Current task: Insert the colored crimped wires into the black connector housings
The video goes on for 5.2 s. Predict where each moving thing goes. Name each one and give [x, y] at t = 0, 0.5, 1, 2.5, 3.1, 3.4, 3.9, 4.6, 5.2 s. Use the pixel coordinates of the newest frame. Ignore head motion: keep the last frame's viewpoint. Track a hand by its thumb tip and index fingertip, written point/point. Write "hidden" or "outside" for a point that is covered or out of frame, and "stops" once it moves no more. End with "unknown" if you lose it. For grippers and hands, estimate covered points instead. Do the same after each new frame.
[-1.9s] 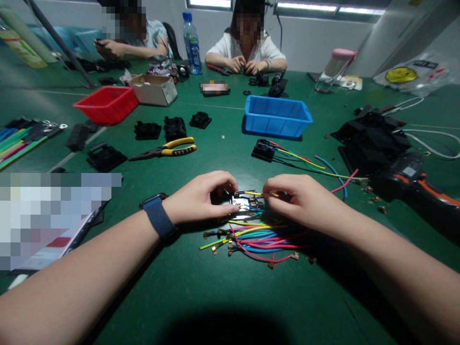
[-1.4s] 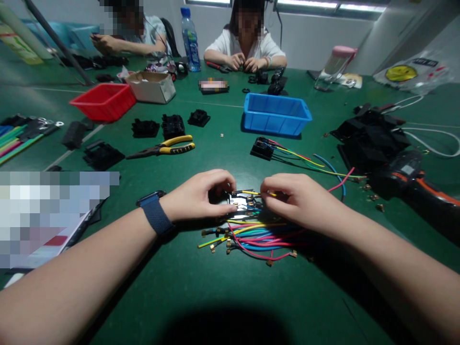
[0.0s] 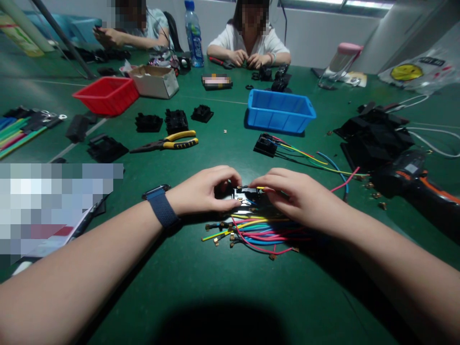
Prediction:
yellow crimped wire: [262, 189] [270, 172] [271, 170] [284, 176] [287, 168] [281, 181] [278, 185] [278, 181] [274, 173]
right hand: [269, 196]/[251, 190] [279, 182]/[263, 175] [278, 176]/[266, 171] [271, 180]/[285, 195] [275, 172]/[286, 189] [270, 184]/[281, 198] [267, 190]/[282, 206] [265, 186]/[279, 201] [271, 177]/[270, 182]

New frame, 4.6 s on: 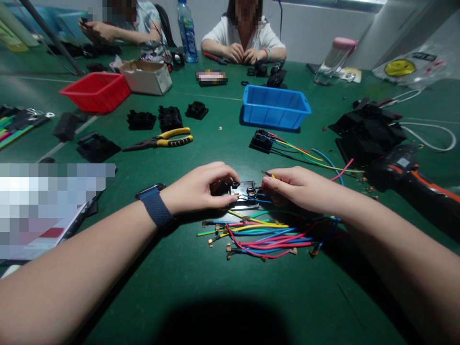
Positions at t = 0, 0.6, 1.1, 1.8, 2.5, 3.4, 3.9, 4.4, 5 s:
yellow crimped wire: [273, 176] [269, 169] [257, 184] [255, 183] hidden hidden hidden hidden [272, 190]
right hand: [261, 182]/[274, 196] [265, 173]/[265, 178] [262, 186]/[257, 187] [263, 187]/[255, 185] [262, 190]/[252, 188] [259, 191]/[250, 190] [262, 189]/[253, 193] [261, 189]/[252, 192] [278, 237]/[265, 246]

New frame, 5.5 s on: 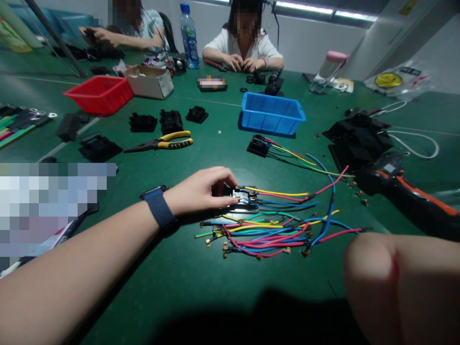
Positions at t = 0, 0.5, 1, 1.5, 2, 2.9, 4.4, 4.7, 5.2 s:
black connector housing with red and blue leads: [244, 197] [244, 198] [246, 200] [243, 200] [243, 195] [238, 183] stops
yellow crimped wire: [279, 193] [279, 193] [271, 191] [263, 190] [256, 189] [240, 193] [249, 189] stops
left hand: [239, 202]/[236, 190] [239, 202]/[236, 189] [242, 204]/[240, 192] [241, 204]/[239, 193] [235, 197]/[236, 184] [235, 196]/[241, 174] [236, 195]/[242, 177] stops

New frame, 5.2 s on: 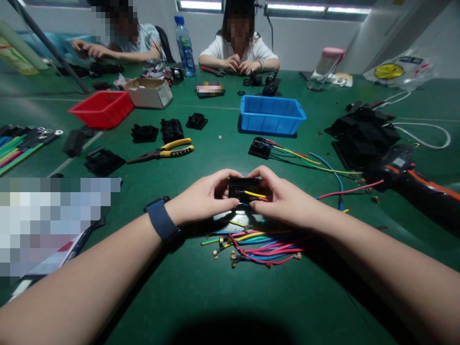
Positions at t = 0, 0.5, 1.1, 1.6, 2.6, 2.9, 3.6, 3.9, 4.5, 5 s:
left hand: [242, 203]/[245, 183] [242, 194]/[245, 183] [241, 198]/[245, 184] [240, 199]/[245, 183] [237, 196]/[243, 183] [239, 196]/[243, 183] [240, 199]/[244, 182] [240, 205]/[245, 183] [241, 191]/[244, 182] [242, 190]/[244, 182]

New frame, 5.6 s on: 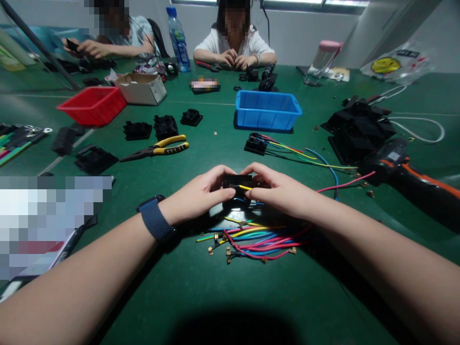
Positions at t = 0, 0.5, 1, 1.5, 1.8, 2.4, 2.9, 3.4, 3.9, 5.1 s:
left hand: [236, 193]/[238, 181] [235, 199]/[240, 179] [235, 199]/[240, 179] [232, 201]/[240, 180] [231, 204]/[241, 180] [231, 204]/[240, 182] [234, 192]/[238, 183] [234, 193]/[237, 184] [235, 191]/[238, 183] [230, 205]/[244, 181]
right hand: [247, 193]/[239, 182] [247, 197]/[242, 182] [247, 200]/[242, 183] [248, 200]/[242, 183] [249, 201]/[243, 183] [247, 196]/[243, 185] [247, 197]/[241, 186] [246, 199]/[240, 186] [247, 198]/[240, 185] [249, 204]/[245, 185]

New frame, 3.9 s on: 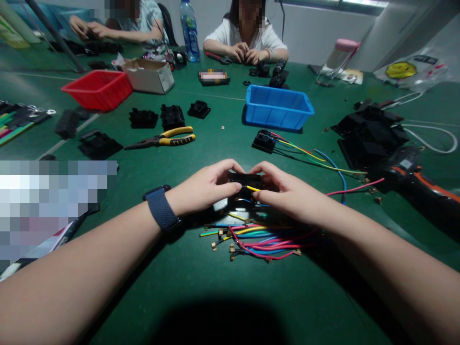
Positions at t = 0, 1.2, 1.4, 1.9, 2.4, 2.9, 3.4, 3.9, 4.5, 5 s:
left hand: [244, 188]/[246, 180] [237, 201]/[252, 178] [241, 202]/[254, 177] [239, 202]/[253, 178] [240, 202]/[253, 178] [240, 202]/[252, 178] [243, 190]/[250, 178] [244, 190]/[250, 178] [243, 192]/[250, 178] [240, 203]/[252, 178]

